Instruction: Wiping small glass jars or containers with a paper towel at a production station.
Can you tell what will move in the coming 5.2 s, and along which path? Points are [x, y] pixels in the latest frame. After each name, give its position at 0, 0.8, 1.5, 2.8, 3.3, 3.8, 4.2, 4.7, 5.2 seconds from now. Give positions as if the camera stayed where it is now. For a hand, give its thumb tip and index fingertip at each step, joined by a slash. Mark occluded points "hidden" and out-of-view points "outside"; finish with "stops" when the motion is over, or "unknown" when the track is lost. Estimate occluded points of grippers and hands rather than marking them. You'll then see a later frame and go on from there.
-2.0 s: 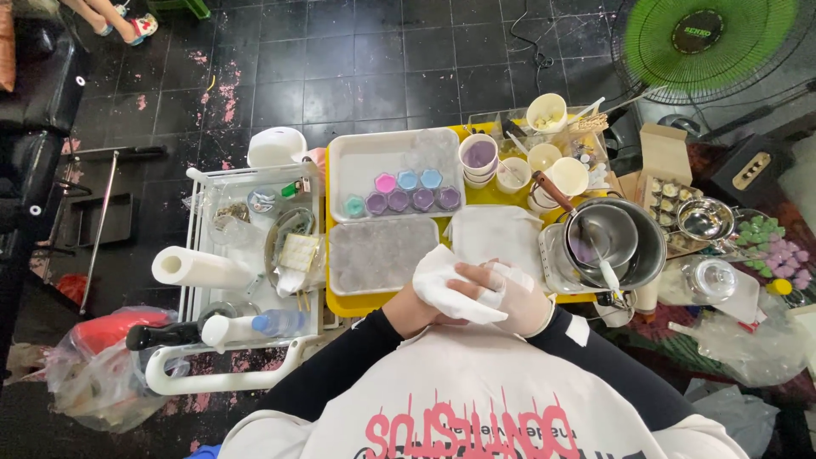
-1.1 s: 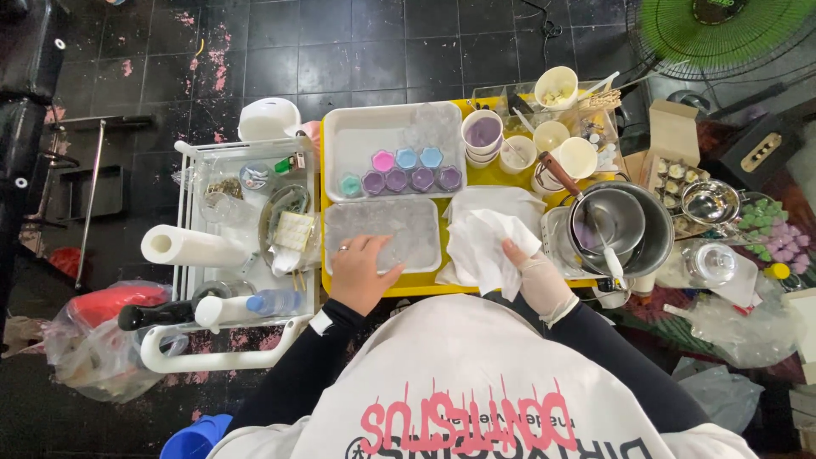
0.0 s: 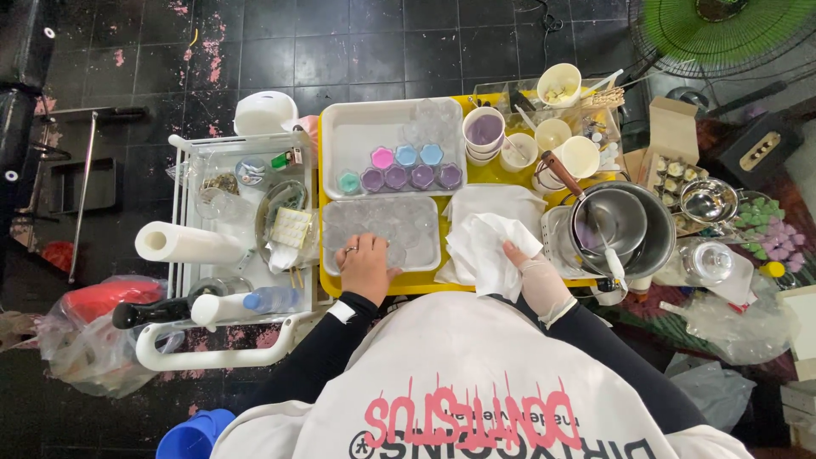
white paper towel: [490, 251] [489, 259] [508, 260] [507, 264] [463, 266] [447, 271] [481, 259] [485, 258] [478, 262]
left hand: [399, 273]/[385, 246] [427, 234]/[434, 203] [420, 273]/[433, 248] [414, 253]/[408, 212] [350, 238]/[339, 230] [381, 251]/[383, 239] [401, 243]/[426, 212] [402, 238]/[424, 215] [395, 232]/[418, 206]
right hand: [509, 245]/[495, 233] [507, 249]/[496, 244] [523, 251]/[509, 250] [520, 252]/[506, 251] [475, 249]/[461, 249] [456, 258]/[445, 255] [496, 247]/[478, 238] [504, 246]/[488, 239] [498, 248]/[483, 246]

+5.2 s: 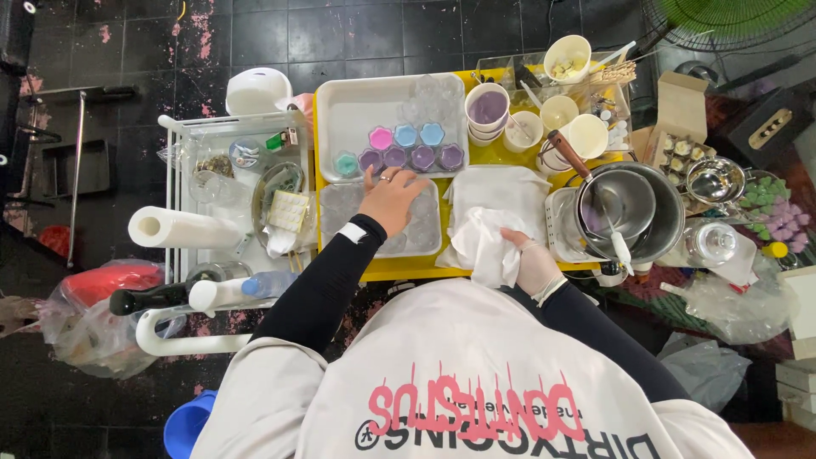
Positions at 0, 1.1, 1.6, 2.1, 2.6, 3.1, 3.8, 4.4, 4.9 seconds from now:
white paper towel: [486, 245] [489, 243] [492, 243] [492, 243] [494, 242] [493, 242] [504, 239] [461, 225] [410, 186]
left hand: [402, 214]/[426, 187] [446, 241]/[423, 212] [417, 235]/[411, 193] [433, 232]/[428, 190] [430, 232]/[413, 189] [439, 245]/[422, 199] [406, 212]/[434, 196] [438, 248]/[419, 203] [390, 193]/[383, 183]
right hand: [507, 231]/[491, 229] [512, 228]/[497, 226] [512, 229]/[496, 228] [512, 229]/[495, 228] [516, 230]/[500, 228] [513, 228]/[499, 226] [520, 226]/[504, 223] [467, 223]/[456, 206] [462, 233]/[458, 202]

